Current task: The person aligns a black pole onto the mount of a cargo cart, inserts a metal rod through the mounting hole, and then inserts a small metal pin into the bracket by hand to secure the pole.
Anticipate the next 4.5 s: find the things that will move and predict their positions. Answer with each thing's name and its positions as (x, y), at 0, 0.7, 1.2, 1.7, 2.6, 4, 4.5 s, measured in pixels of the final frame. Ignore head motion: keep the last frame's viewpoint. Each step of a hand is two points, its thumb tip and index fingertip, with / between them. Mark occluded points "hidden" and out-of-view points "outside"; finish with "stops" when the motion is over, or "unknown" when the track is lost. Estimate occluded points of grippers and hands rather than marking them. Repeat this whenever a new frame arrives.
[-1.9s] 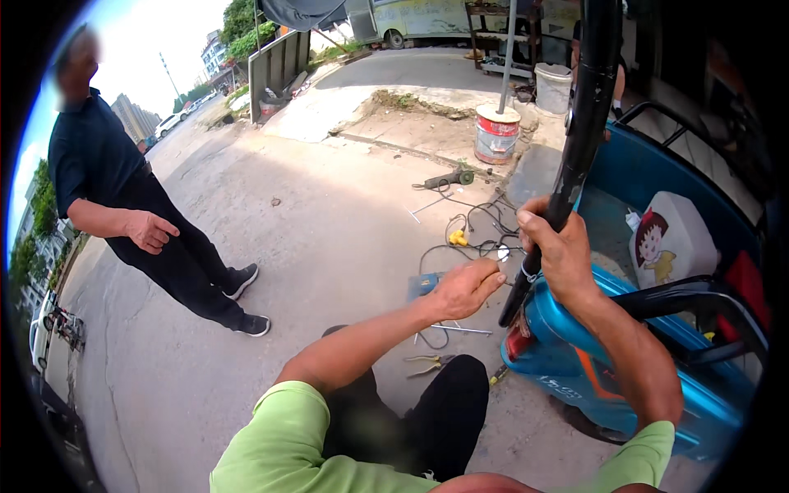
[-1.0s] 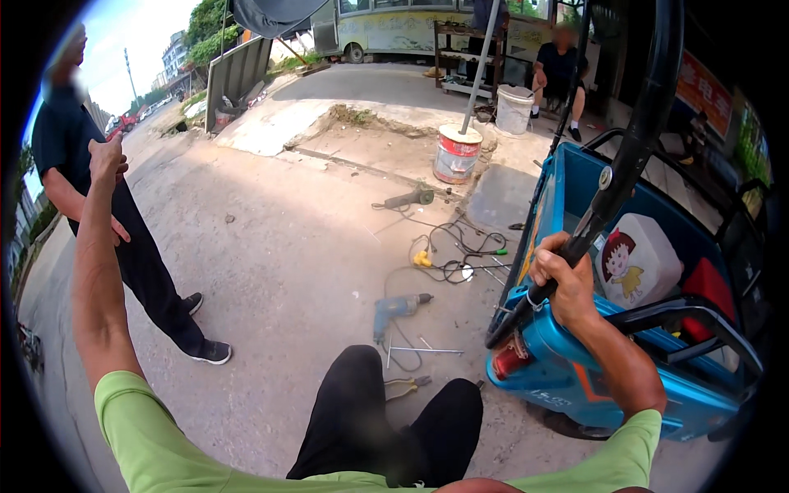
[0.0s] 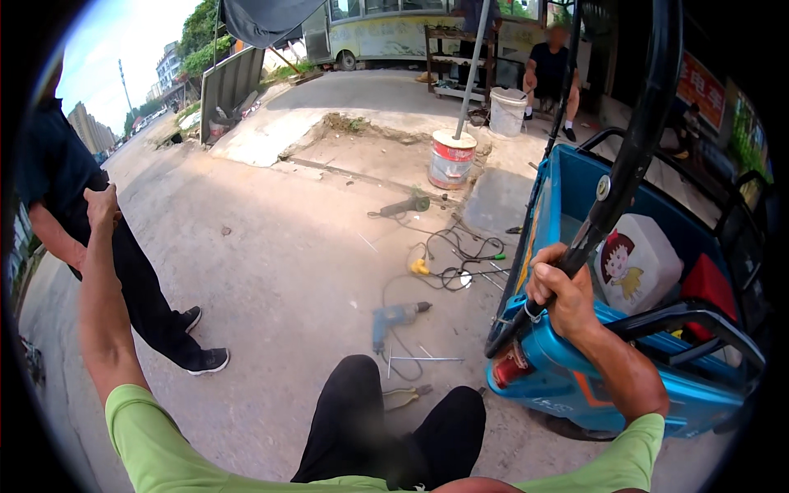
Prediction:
black metal pole: (619, 185) (616, 187) (616, 201) stops
long metal bolt: hidden hidden (457, 322) (470, 297) hidden hidden hidden
left hand: (112, 183)/(107, 190) (263, 229)/(264, 234) (501, 326)/(492, 329) (506, 330)/(501, 327) (502, 324)/(489, 321) (501, 326)/(493, 319) (499, 313)/(483, 322)

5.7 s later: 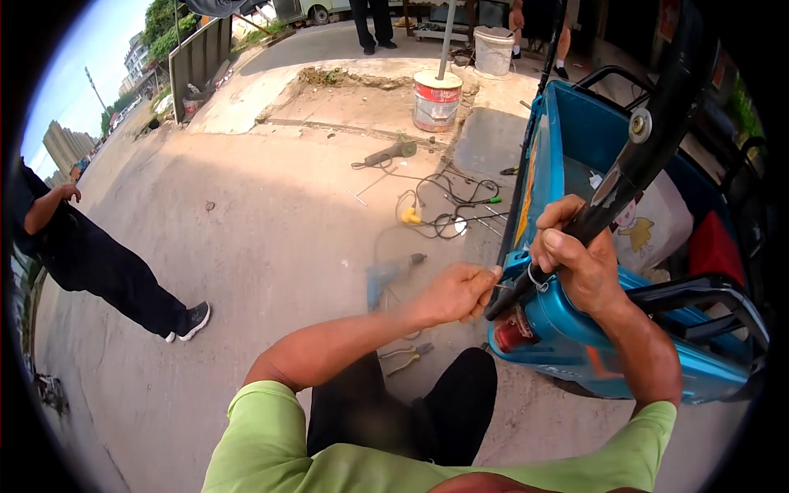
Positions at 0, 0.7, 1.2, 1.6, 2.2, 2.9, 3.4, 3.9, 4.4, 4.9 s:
black metal pole: (647, 142) (642, 148) (637, 169) (607, 192) (590, 211) (590, 218) (527, 277) (614, 197) (603, 197) (596, 193)
left hand: (498, 282)/(484, 300) (500, 272)/(481, 297) (502, 283)/(486, 292) (500, 269)/(481, 291) (492, 274)/(475, 300) (491, 269)/(474, 297) (488, 282)/(472, 282) (81, 244)/(89, 241) (326, 375)/(314, 375) (329, 374)/(320, 371)
right hand: (546, 235)/(541, 224) (546, 235)/(544, 220) (553, 234)/(547, 223) (546, 231)/(533, 223) (538, 233)/(528, 219) (541, 235)/(531, 222) (569, 228)/(544, 218) (562, 224)/(558, 215) (555, 218)/(551, 210) (553, 214)/(547, 205)

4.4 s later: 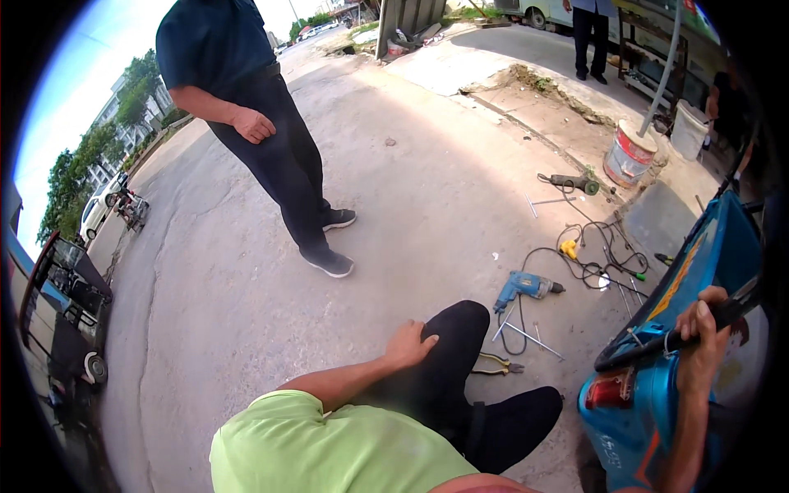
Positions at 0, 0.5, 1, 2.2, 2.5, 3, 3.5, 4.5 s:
black metal pole: (735, 306) (732, 299) (737, 307) (749, 283) (741, 273) (738, 271) (736, 232) (727, 229)
long metal bolt: (634, 336) (634, 336) (634, 336) (639, 337) (645, 337) (651, 346) hidden hidden
left hand: (433, 336)/(422, 330) (436, 337)/(428, 330) (422, 333)/(418, 314) (623, 342)/(625, 333) (627, 343)/(630, 334) (629, 334)/(614, 339) (625, 307)/(611, 320) (628, 311)/(608, 319)
right hand: (701, 303)/(700, 296) (701, 299)/(699, 290) (704, 302)/(702, 292) (699, 300)/(695, 289) (695, 300)/(687, 291) (690, 304)/(681, 296) (691, 306)/(685, 296) (681, 299)/(680, 288)

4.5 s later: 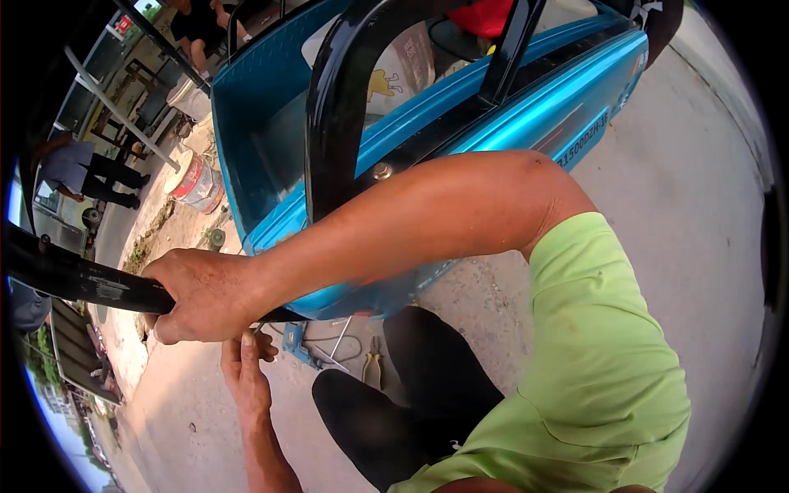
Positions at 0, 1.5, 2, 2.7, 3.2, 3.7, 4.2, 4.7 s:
black metal pole: (92, 283) (199, 343) (198, 339) (197, 339) (232, 311) (203, 341) (200, 354) (202, 350)
long metal bolt: hidden (237, 352) (242, 346) (238, 349) (235, 358) (235, 358) (251, 337) (250, 340)
left hand: (237, 334)/(255, 346) (234, 333)/(262, 352) (243, 333)/(261, 344) (236, 336)/(260, 351) (174, 391)/(139, 385) (160, 428)/(154, 414) (250, 321)/(268, 340) (241, 324)/(269, 351)
right hand: (170, 339)/(170, 324) (146, 343)/(153, 321) (157, 332)/(159, 323) (158, 331)/(162, 318) (179, 278)/(179, 266) (158, 321)/(158, 308) (139, 339)/(144, 327) (142, 334)/(146, 324)

